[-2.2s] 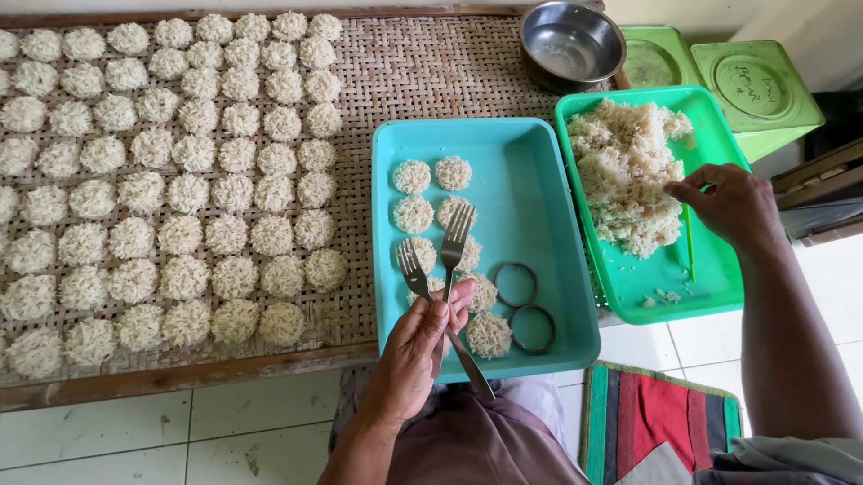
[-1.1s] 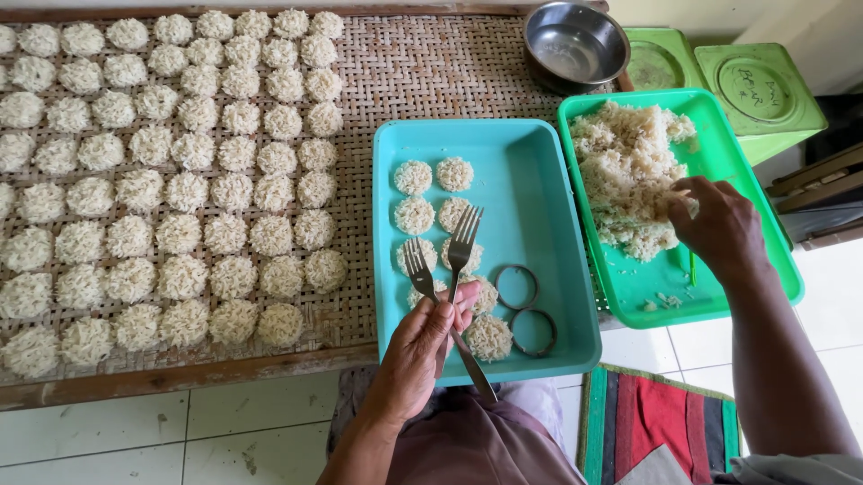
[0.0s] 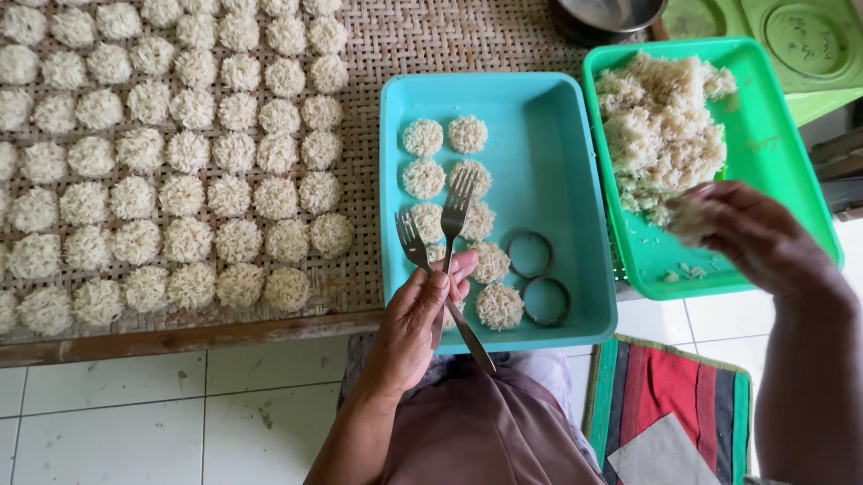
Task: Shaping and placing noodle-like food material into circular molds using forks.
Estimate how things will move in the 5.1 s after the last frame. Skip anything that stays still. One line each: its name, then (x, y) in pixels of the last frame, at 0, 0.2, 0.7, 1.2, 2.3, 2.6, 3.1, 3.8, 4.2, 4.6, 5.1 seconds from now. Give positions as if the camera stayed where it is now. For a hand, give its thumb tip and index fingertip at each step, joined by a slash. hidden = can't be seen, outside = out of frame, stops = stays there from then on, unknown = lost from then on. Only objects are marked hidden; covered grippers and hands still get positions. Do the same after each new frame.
metal fork: (442, 290) (444, 292) (444, 297) (451, 292) (451, 259) (460, 267) (504, 273) (639, 300) (628, 306) (610, 308) (609, 307)
metal fork: (446, 255) (448, 256) (447, 261) (456, 258) (455, 232) (467, 242) (532, 246) (471, 311) (480, 311) (492, 307) (493, 309)
clump of sticky rice: (692, 218) (592, 280) (546, 302) (542, 296) stops
left hand: (442, 280)/(469, 262) (442, 285)/(468, 264) (442, 277)/(454, 308) (452, 274)/(464, 304) (458, 250)/(473, 263) (467, 257)/(482, 271) (530, 275)/(528, 272) (456, 330)/(471, 304) (474, 330)/(486, 306) (483, 320)/(496, 299) (484, 324)/(497, 302)
right hand: (717, 216)/(693, 201) (601, 292)/(577, 264) (562, 306)/(543, 288) (571, 293)/(555, 277) (562, 294)/(554, 285) (560, 296)/(543, 281) (531, 339)/(526, 311) (690, 314)/(685, 294) (659, 320)/(659, 310) (631, 327)/(636, 314) (618, 324)/(623, 313)

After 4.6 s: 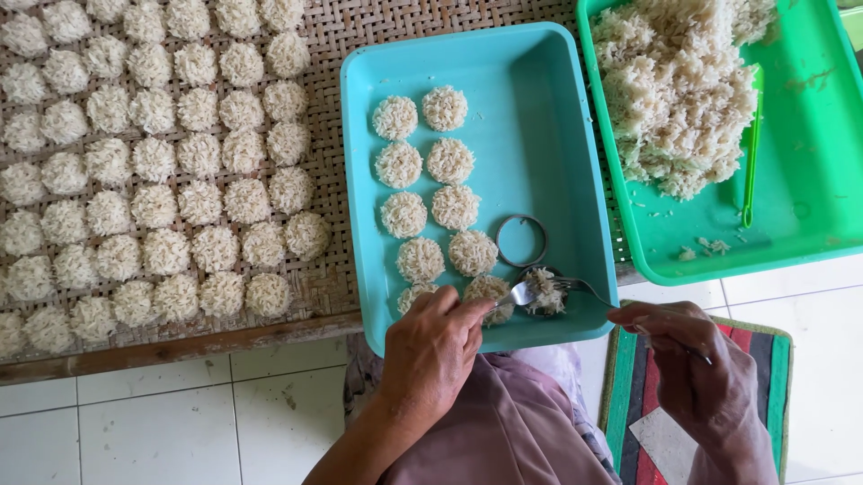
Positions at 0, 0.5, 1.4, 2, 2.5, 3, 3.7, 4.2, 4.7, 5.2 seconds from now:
metal fork: (616, 311) (614, 312) (637, 313) (623, 309) (618, 309) (625, 304) (616, 301) (608, 300) (611, 300) (610, 289)
metal fork: (483, 310) (482, 314) (481, 314) (486, 316) (489, 313) (481, 311) (487, 315) (461, 315) (471, 314) (478, 323)
left hand: (474, 324)/(487, 301) (473, 331)/(486, 306) (476, 326)/(486, 304) (482, 330)/(492, 310) (489, 327)/(498, 305) (477, 324)/(487, 300) (475, 329)/(490, 303) (457, 324)/(465, 304) (463, 330)/(475, 308) (471, 338)/(483, 318)
right hand: (641, 332)/(646, 321) (625, 331)/(629, 320) (670, 325)/(671, 313) (652, 317)/(652, 301) (644, 319)/(645, 306) (649, 314)/(658, 308) (648, 315)/(645, 302) (649, 308)/(649, 296) (650, 308)/(645, 296) (636, 291)/(645, 283)

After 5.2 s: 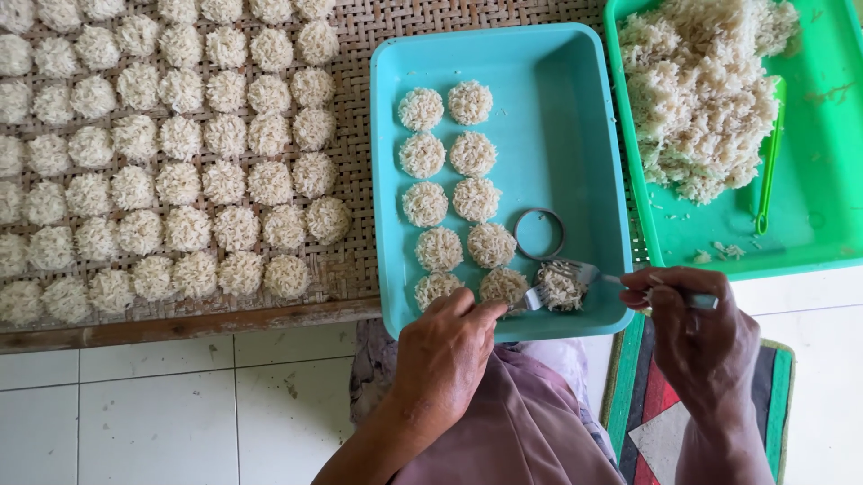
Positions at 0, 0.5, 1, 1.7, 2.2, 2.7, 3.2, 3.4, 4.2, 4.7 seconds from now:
metal fork: (628, 283) (629, 290) (642, 292) (658, 301) (647, 272) (653, 298) (650, 296) (645, 296) (638, 303) (635, 321)
left hand: (486, 326)/(499, 307) (468, 322)/(478, 304) (484, 325)/(496, 304) (484, 321)/(499, 302) (481, 325)/(496, 305) (494, 308)/(506, 287) (482, 315)/(496, 294) (484, 317)/(499, 296) (495, 322)/(512, 304) (475, 314)/(489, 297)
right hand: (655, 286)/(664, 279) (659, 286)/(669, 281) (684, 297)/(686, 288) (704, 301)/(702, 288) (688, 267)/(691, 262) (694, 307)/(697, 296) (696, 300)/(696, 292) (681, 297)/(685, 286) (670, 302)/(674, 295) (677, 327)/(676, 323)

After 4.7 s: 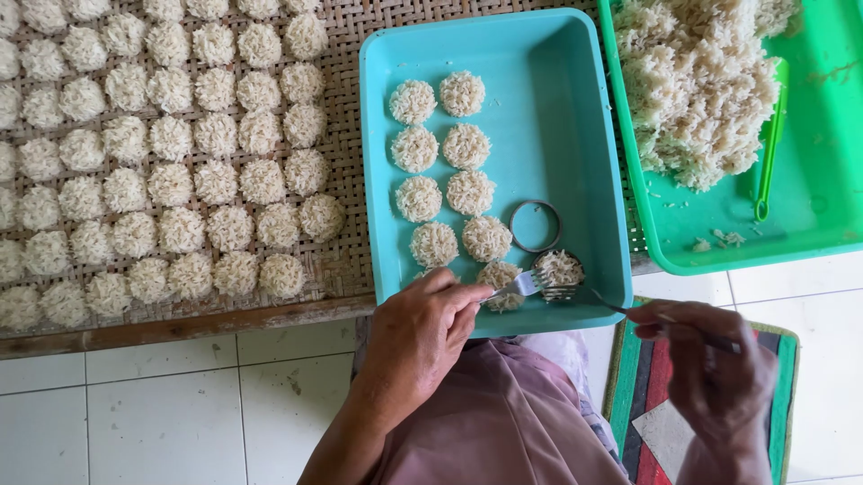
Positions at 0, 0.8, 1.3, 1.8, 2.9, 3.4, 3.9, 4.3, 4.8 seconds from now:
metal fork: (634, 314) (654, 284) (640, 294) (658, 297) (695, 279) (648, 210) (513, 205) (477, 200) (464, 206)
metal fork: (485, 298) (492, 311) (494, 301) (499, 300) (507, 273) (622, 229) (535, 175) (498, 182) (484, 192)
left hand: (472, 309)/(485, 292) (487, 319)/(497, 302) (485, 313)/(497, 295) (492, 311)/(506, 290) (497, 285)/(510, 266) (617, 240)/(624, 229) (516, 197)/(536, 193) (490, 199)/(503, 190) (476, 207)/(495, 201)
right hand: (676, 319)/(676, 315) (697, 287)/(701, 280) (679, 299)/(681, 289) (697, 302)/(697, 296) (742, 299)/(741, 281) (648, 288)/(632, 268) outside outside outside

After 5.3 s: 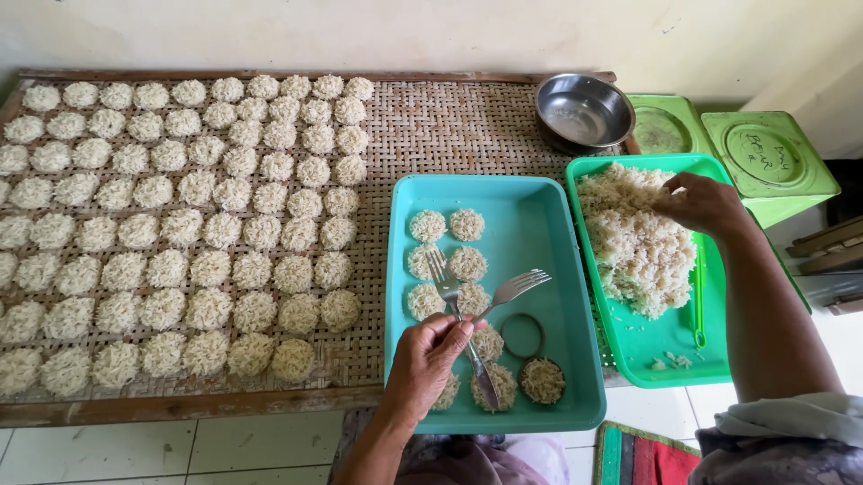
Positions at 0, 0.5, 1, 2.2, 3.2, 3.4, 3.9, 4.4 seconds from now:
metal fork: (462, 329) (464, 328) (470, 329) (473, 334) (467, 338) (456, 335) (442, 346) (440, 347)
metal fork: (479, 317) (483, 318) (489, 320) (490, 327) (483, 329) (473, 325) (459, 334) (458, 337)
clump of sticky rice: hidden (670, 202) (675, 202) (675, 208) (706, 209) (696, 223) (534, 337) (529, 335)
left hand: (472, 328)/(483, 325) (476, 331)/(487, 327) (481, 332)/(492, 327) (485, 337)/(494, 335) (479, 342)/(490, 337) (466, 341)/(475, 335) (450, 347)/(459, 344) (448, 349)/(455, 341)
right hand: (653, 206)/(668, 193) (689, 193)/(678, 189) (693, 197)/(695, 192) (691, 209)/(689, 202) (691, 220)/(697, 205) (704, 230)/(695, 211) (544, 341)/(512, 330) (551, 327)/(531, 329)

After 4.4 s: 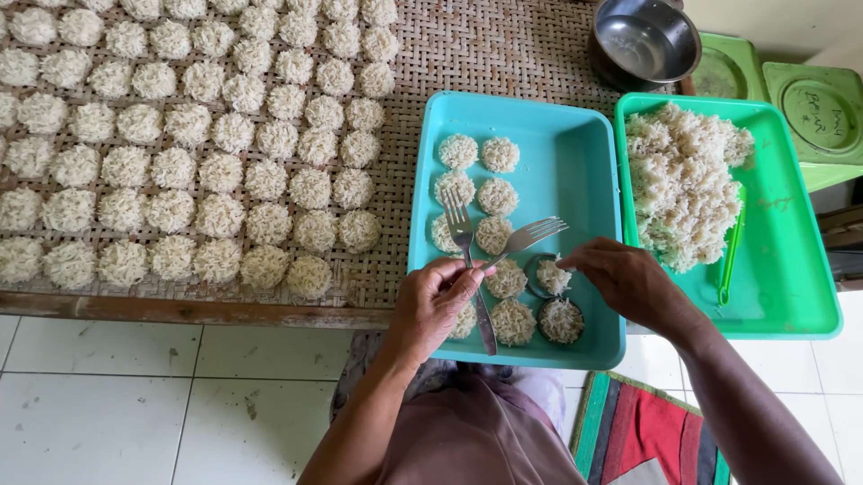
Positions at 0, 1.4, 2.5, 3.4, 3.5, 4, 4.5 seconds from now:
metal fork: (472, 271) (488, 275) (582, 262) (678, 314) (655, 307) (672, 310) (649, 309)
metal fork: (492, 263) (508, 270) (616, 251) (525, 285) (524, 287) (522, 285) (507, 285)
left hand: (482, 273)/(486, 267) (498, 280)/(500, 270) (611, 266)/(611, 250) (520, 289)/(521, 280) (519, 291)/(521, 280) (515, 295)/(519, 283) (501, 293)/(505, 281)
right hand: (581, 266)/(560, 266) (584, 277)/(577, 253) (587, 313)/(575, 296) (711, 336)/(725, 328) (685, 329)/(694, 322) (712, 330)/(725, 322) (680, 323)/(692, 316)

